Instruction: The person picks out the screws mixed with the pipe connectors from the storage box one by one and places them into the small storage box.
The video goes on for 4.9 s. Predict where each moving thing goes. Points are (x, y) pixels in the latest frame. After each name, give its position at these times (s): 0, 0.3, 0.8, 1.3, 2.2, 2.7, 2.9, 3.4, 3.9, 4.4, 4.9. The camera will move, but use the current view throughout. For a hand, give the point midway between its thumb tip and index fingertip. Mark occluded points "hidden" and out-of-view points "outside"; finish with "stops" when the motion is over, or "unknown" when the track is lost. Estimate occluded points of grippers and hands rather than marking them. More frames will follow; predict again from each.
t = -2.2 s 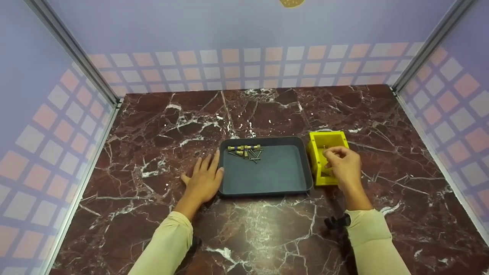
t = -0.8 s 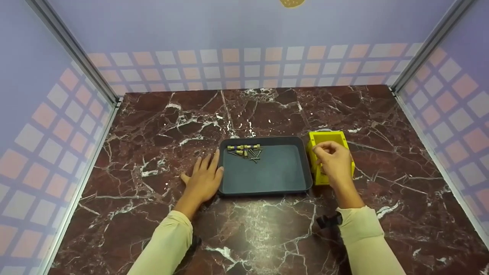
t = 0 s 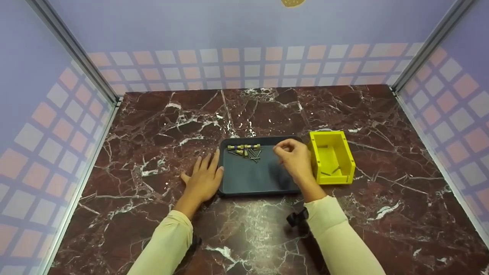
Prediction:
thin dark metal screw: (255, 159) (255, 159) (255, 159) (255, 159) (255, 159) (255, 159) (256, 159) (257, 158) (264, 158) (280, 152) (307, 144)
right hand: (272, 145) (263, 149) (259, 154) (258, 154) (256, 156) (257, 157) (257, 158) (260, 158) (265, 156) (281, 151) (308, 145)

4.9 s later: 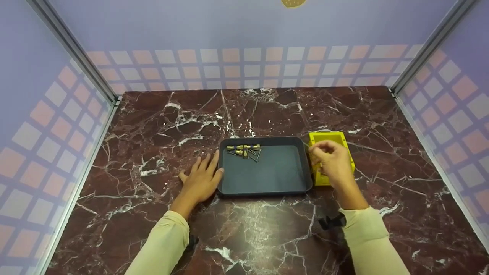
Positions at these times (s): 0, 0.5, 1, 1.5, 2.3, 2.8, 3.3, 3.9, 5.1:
thin dark metal screw: (306, 145) (325, 147) (328, 149) (328, 149) (326, 171) stops
right hand: (308, 146) (325, 147) (328, 148) (328, 149) (324, 149) (309, 148) (285, 146) (272, 148) (256, 149)

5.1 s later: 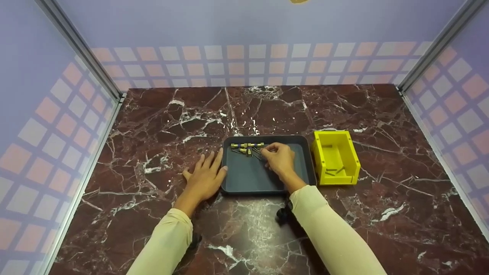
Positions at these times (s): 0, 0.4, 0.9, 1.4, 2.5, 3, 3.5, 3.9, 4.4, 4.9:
thin dark metal screw: (262, 153) (262, 153) (262, 152) (262, 153) (261, 153) (261, 153) (259, 154) (262, 153) (268, 149) (284, 141)
right hand: (260, 148) (259, 150) (260, 152) (261, 155) (262, 154) (261, 155) (261, 156) (263, 155) (268, 151) (284, 143)

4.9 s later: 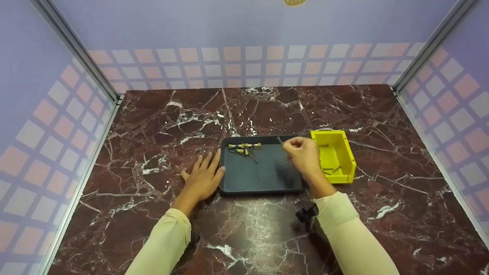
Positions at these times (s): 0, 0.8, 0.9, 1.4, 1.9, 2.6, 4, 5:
thin dark metal screw: (280, 141) (321, 137) (325, 138) (327, 141) (326, 144) hidden hidden hidden
right hand: (281, 143) (321, 138) (324, 140) (326, 144) (326, 146) (324, 142) (265, 147) (253, 154)

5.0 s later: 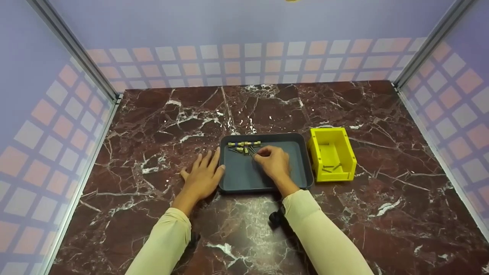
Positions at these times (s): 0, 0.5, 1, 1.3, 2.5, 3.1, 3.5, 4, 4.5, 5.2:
thin dark metal screw: (254, 157) (253, 157) (252, 157) (252, 157) (269, 147) (301, 138) (320, 138) (327, 141) stops
right hand: (253, 152) (251, 155) (253, 157) (253, 158) (271, 147) (301, 140) (319, 138) (325, 141) stops

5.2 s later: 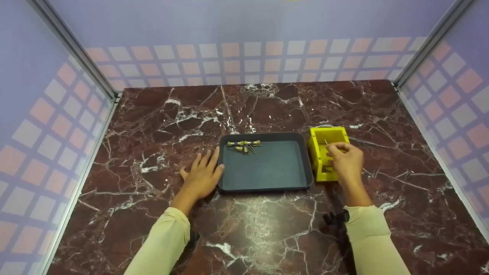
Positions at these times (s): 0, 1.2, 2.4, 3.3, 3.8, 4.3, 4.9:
thin dark metal screw: (326, 143) hidden (323, 154) stops
right hand: (325, 143) (308, 139) (262, 139) (258, 145) (259, 148) (262, 149) (266, 147)

